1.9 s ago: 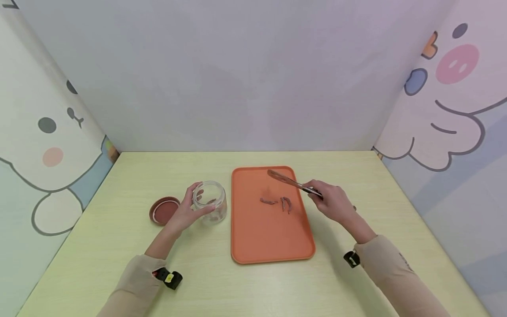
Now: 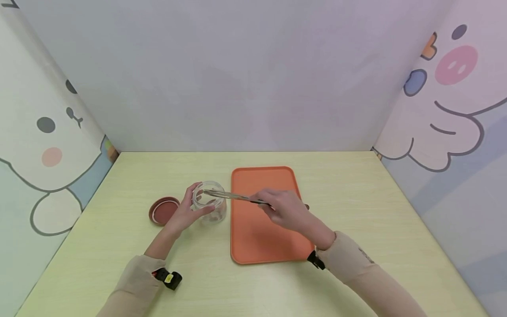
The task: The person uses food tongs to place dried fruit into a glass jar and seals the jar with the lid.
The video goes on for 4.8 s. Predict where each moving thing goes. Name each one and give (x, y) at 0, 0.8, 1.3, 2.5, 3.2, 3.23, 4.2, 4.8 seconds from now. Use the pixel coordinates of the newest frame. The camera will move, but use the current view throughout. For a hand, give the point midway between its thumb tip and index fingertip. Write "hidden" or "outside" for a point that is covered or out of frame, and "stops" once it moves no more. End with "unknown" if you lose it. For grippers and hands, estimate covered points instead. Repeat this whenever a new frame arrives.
metal food tongs: (250, 199) (247, 200) (272, 193) (306, 208) (302, 207) (302, 207) (302, 211) (306, 205)
dried fruit strip: (268, 202) (268, 202) (268, 202) (268, 202) (268, 202) (268, 202) (268, 201) (270, 192)
right hand: (254, 207) (250, 207) (275, 199) (309, 212) (306, 212) (306, 212) (306, 216) (308, 210)

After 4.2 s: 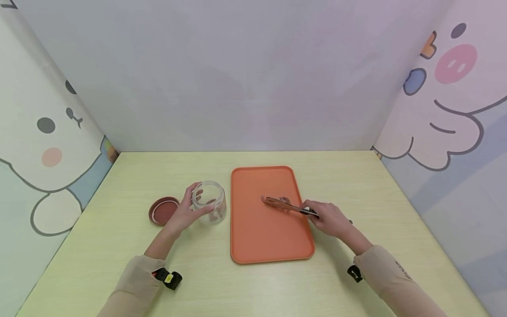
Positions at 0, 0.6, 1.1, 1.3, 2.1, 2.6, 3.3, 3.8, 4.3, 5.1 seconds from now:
metal food tongs: (301, 210) (306, 205) (302, 193) (296, 190) (265, 195) (250, 199) (265, 192) (295, 193) (312, 206) (313, 217)
dried fruit strip: (268, 201) (269, 191) (261, 178) (255, 175) (218, 184) (206, 191) hidden hidden hidden hidden
right hand: (305, 216) (308, 210) (304, 199) (301, 196) (268, 202) (253, 205) (267, 198) (296, 198) (315, 211) (316, 223)

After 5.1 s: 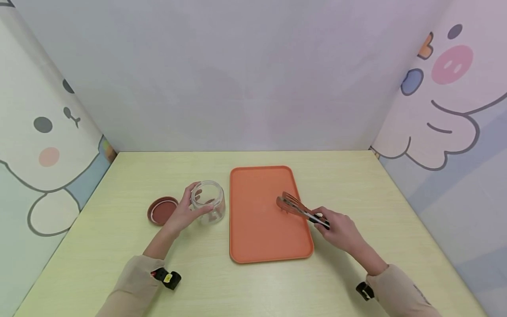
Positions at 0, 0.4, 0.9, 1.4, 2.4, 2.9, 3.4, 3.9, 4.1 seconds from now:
metal food tongs: (311, 217) (309, 216) (306, 214) (308, 214) (302, 191) (286, 187) (267, 190) (250, 198) hidden
dried fruit strip: (280, 205) (280, 203) (276, 202) (276, 202) (269, 174) (249, 171) (226, 177) (208, 185) hidden
right hand: (315, 223) (312, 221) (309, 220) (311, 219) (306, 197) (290, 194) (272, 197) (254, 204) unknown

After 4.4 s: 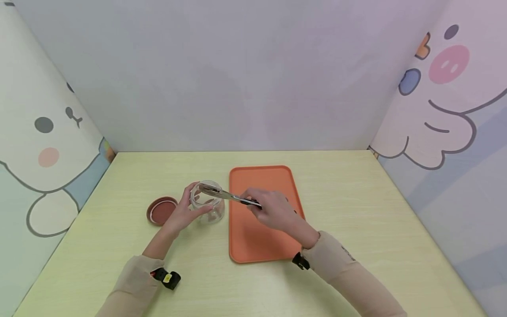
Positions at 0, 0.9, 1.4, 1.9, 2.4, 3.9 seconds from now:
metal food tongs: hidden (292, 187) (310, 197) (313, 211) (312, 214) (309, 197)
dried fruit strip: hidden (286, 205) (286, 205) (286, 205) (286, 205) (281, 185)

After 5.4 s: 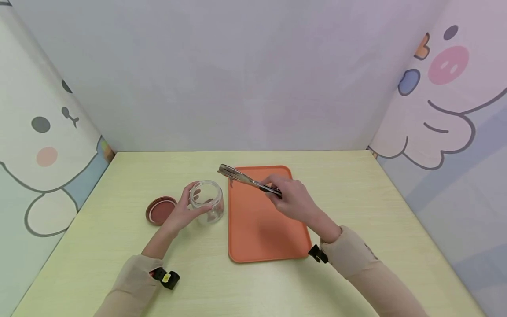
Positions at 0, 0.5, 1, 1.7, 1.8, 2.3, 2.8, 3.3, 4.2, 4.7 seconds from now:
metal food tongs: (261, 186) (242, 188) (243, 191) (286, 182) (293, 182) (324, 189) (338, 195) (338, 202) (336, 211) (337, 213)
dried fruit strip: (229, 179) (213, 185) hidden hidden hidden hidden hidden hidden hidden hidden
right hand: (264, 192) (246, 195) (246, 197) (284, 187) (290, 187) (321, 190) (337, 195) (341, 201) (339, 209) (339, 211)

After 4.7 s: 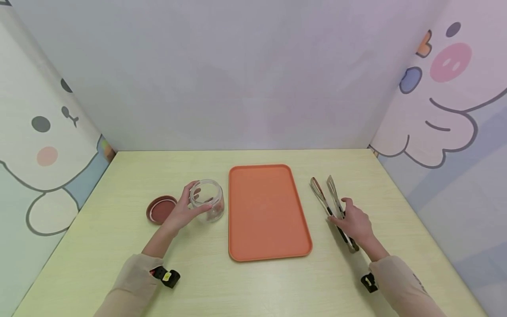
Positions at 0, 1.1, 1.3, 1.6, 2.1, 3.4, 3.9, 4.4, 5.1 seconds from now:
left hand: (202, 194) (199, 195) (199, 195) (197, 196) (196, 196) (194, 197) (192, 196) (162, 185) (147, 199)
right hand: (340, 211) (303, 196) (289, 199) (270, 201) (247, 200) (220, 201) (219, 201) (218, 201) (210, 201)

